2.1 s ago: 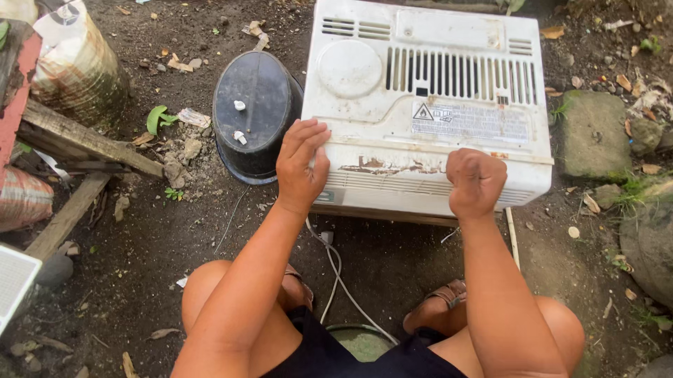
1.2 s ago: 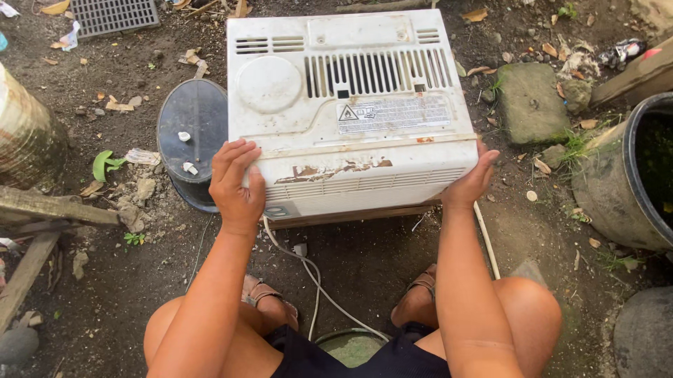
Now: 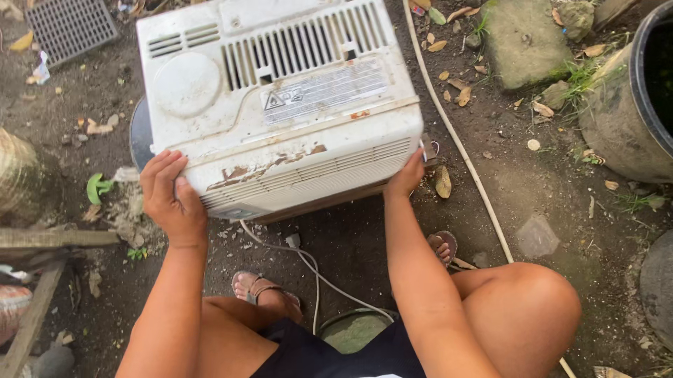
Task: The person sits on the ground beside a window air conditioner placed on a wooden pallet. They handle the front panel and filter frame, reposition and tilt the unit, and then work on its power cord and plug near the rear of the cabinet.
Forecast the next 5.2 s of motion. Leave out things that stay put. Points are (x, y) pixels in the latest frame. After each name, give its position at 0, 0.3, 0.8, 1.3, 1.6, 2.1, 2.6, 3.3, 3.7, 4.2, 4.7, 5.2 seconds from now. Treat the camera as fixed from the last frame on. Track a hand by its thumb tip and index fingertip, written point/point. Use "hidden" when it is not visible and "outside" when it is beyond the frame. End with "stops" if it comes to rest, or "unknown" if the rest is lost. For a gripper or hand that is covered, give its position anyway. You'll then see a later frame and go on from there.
white window air conditioner: (282, 105) (272, 106) (300, 102) (299, 97) (295, 101) (291, 99) (172, 131) stops
left hand: (181, 180)/(185, 163) (210, 171)/(199, 159) (408, 99)/(401, 64) (407, 99)/(394, 76) (409, 97)/(405, 76) (410, 98)/(404, 75) (338, 139)/(328, 124) (103, 260)/(112, 255) (269, 264)/(268, 262) (290, 280)/(291, 278) (225, 225)/(237, 230) (207, 193)/(202, 161)
right hand: (426, 149)/(407, 142) (410, 168)/(398, 161) (472, 172)/(451, 171) (452, 165)/(425, 166) (414, 172)/(411, 192) (356, 188)/(355, 195) (314, 263)/(309, 248) (299, 153)/(294, 125) (294, 149)/(291, 123) (280, 144)/(269, 120) (236, 142)/(242, 103) (215, 142)/(226, 93)

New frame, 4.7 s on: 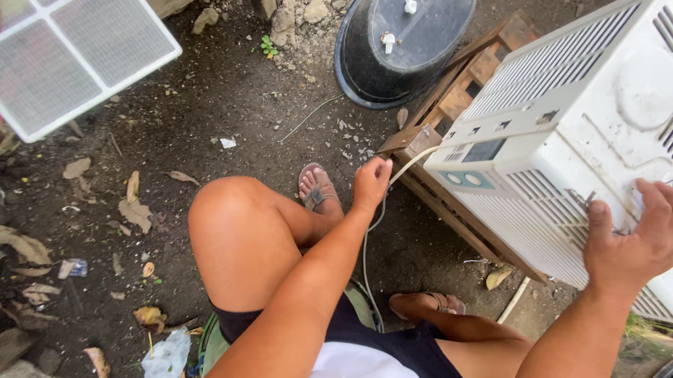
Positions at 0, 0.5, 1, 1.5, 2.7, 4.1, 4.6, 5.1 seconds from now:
white window air conditioner: (573, 147) (573, 147) (573, 147) (573, 147) (655, 213) (595, 195) (599, 190) (593, 181)
left hand: (392, 160)/(385, 168) (480, 170)/(481, 124) (476, 171)/(479, 126) (476, 171)/(477, 126) (560, 187)/(569, 147) (535, 174)/(541, 158) (530, 171)/(545, 160) (607, 316)/outside
right hand: (589, 198)/(641, 188) (599, 192)/(652, 171) (625, 199)/(648, 182) outside/(630, 190) outside (605, 330)/(578, 310) (591, 305)/(586, 282) (544, 275)/(561, 265)

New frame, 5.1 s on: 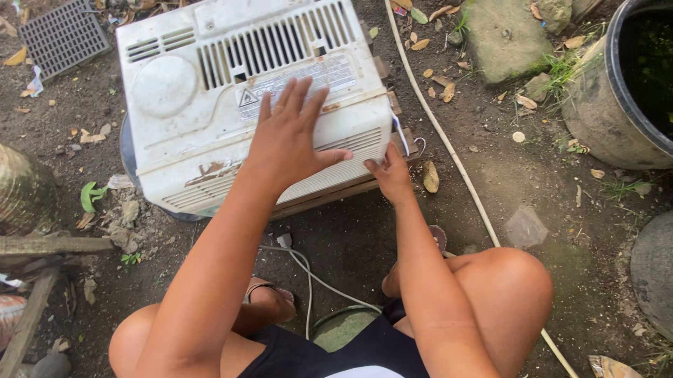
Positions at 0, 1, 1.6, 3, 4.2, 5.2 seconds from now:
white window air conditioner: (252, 103) (262, 102) (267, 90) (282, 82) (259, 101) (259, 124)
left hand: (346, 155)/(318, 86) (78, 189)/(71, 170) (174, 171)/(160, 162) (124, 141)/(147, 135) (95, 33)/(110, 37) (102, 105)/(105, 99)
right hand: (362, 159)/(373, 135) (491, 133)/(484, 106) (375, 131)/(387, 108) (357, 134)/(410, 125) (341, 140)/(399, 132) (360, 138)/(407, 115)

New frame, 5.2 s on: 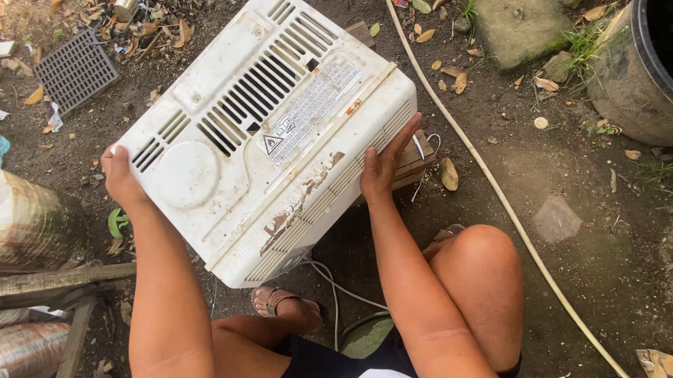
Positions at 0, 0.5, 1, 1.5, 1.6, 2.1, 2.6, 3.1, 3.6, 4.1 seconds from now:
white window air conditioner: (268, 142) (276, 138) (294, 117) (288, 124) (285, 126) (295, 98) (227, 144) stops
blue and white toothbrush with small brown stick: (419, 147) (416, 141) (415, 141) (413, 140) (411, 142) (331, 157) (226, 176) (83, 202) (133, 192) (159, 169)
left hand: (114, 143)/(117, 136) (120, 140)/(119, 132) (121, 129)/(122, 122) (122, 129)/(122, 122) (120, 130)/(120, 123) (118, 111)/(113, 108) (107, 189)/(108, 161) (79, 211)/(95, 195) (135, 197)/(135, 196) (162, 179)/(148, 172)
right hand: (372, 150)/(420, 118) (415, 145)/(417, 132) (406, 135)/(405, 132) (403, 147)/(412, 136) (399, 147)/(411, 127) (402, 135)/(406, 128) unknown

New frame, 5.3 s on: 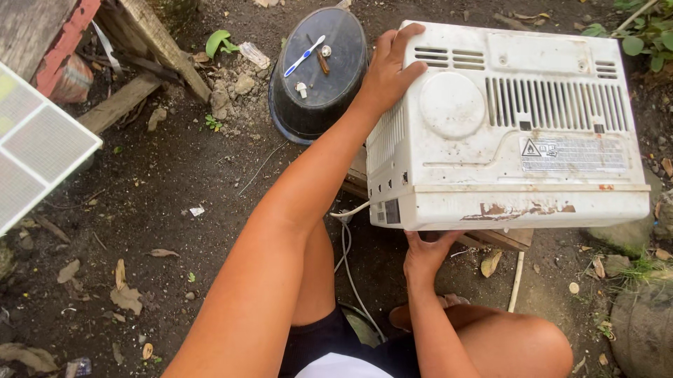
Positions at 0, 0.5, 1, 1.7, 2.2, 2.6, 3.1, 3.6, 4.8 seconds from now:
white window air conditioner: (510, 131) (504, 143) (519, 141) (521, 136) (522, 143) (511, 134) (514, 137) (508, 144) (483, 157)
left hand: (422, 68)/(418, 28) (472, 169)/(483, 119) (472, 236)/(497, 184) (472, 232)/(494, 180) (473, 231)/(495, 180) (439, 44)/(420, 8) (409, 36)/(405, 37) (395, 42)/(397, 47) (427, 80)/(424, 50)
right hand: (406, 227)/(460, 220) (394, 231)/(454, 228) (606, 314)/(554, 291) outside (538, 238)/(525, 230) (491, 228)/(472, 195) (478, 216)/(470, 189) (464, 214)/(454, 193) (469, 237)/(448, 215)

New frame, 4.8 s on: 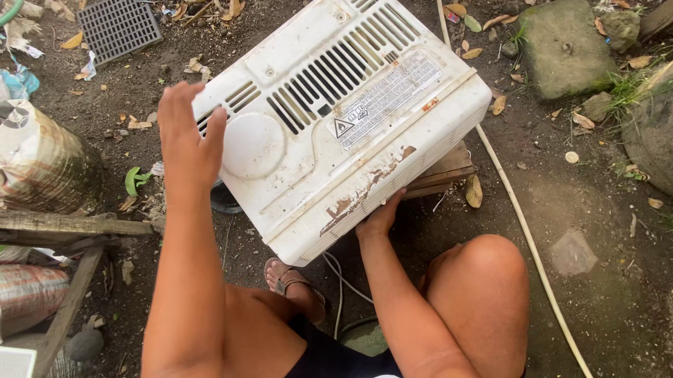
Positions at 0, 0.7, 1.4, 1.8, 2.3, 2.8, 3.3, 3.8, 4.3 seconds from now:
white window air conditioner: (339, 126) (342, 123) (344, 97) (336, 90) (319, 93) (315, 89) (332, 94) (307, 110) (301, 103)
left hand: (217, 115)/(196, 94) (202, 92)/(196, 90) (204, 90)/(197, 90) (186, 79)/(183, 74) (172, 80)/(168, 70) (201, 102)/(195, 95) (339, 208)/(360, 196) (342, 208)/(368, 196) (343, 201)/(364, 187)
right hand: (406, 190)/(385, 180) (408, 182)/(384, 176) (397, 151)/(388, 145) (379, 173)/(400, 141) (334, 176)/(382, 124) (360, 165)/(395, 127) (373, 160)/(402, 125) (252, 182)/(231, 147) (227, 140)/(205, 121)

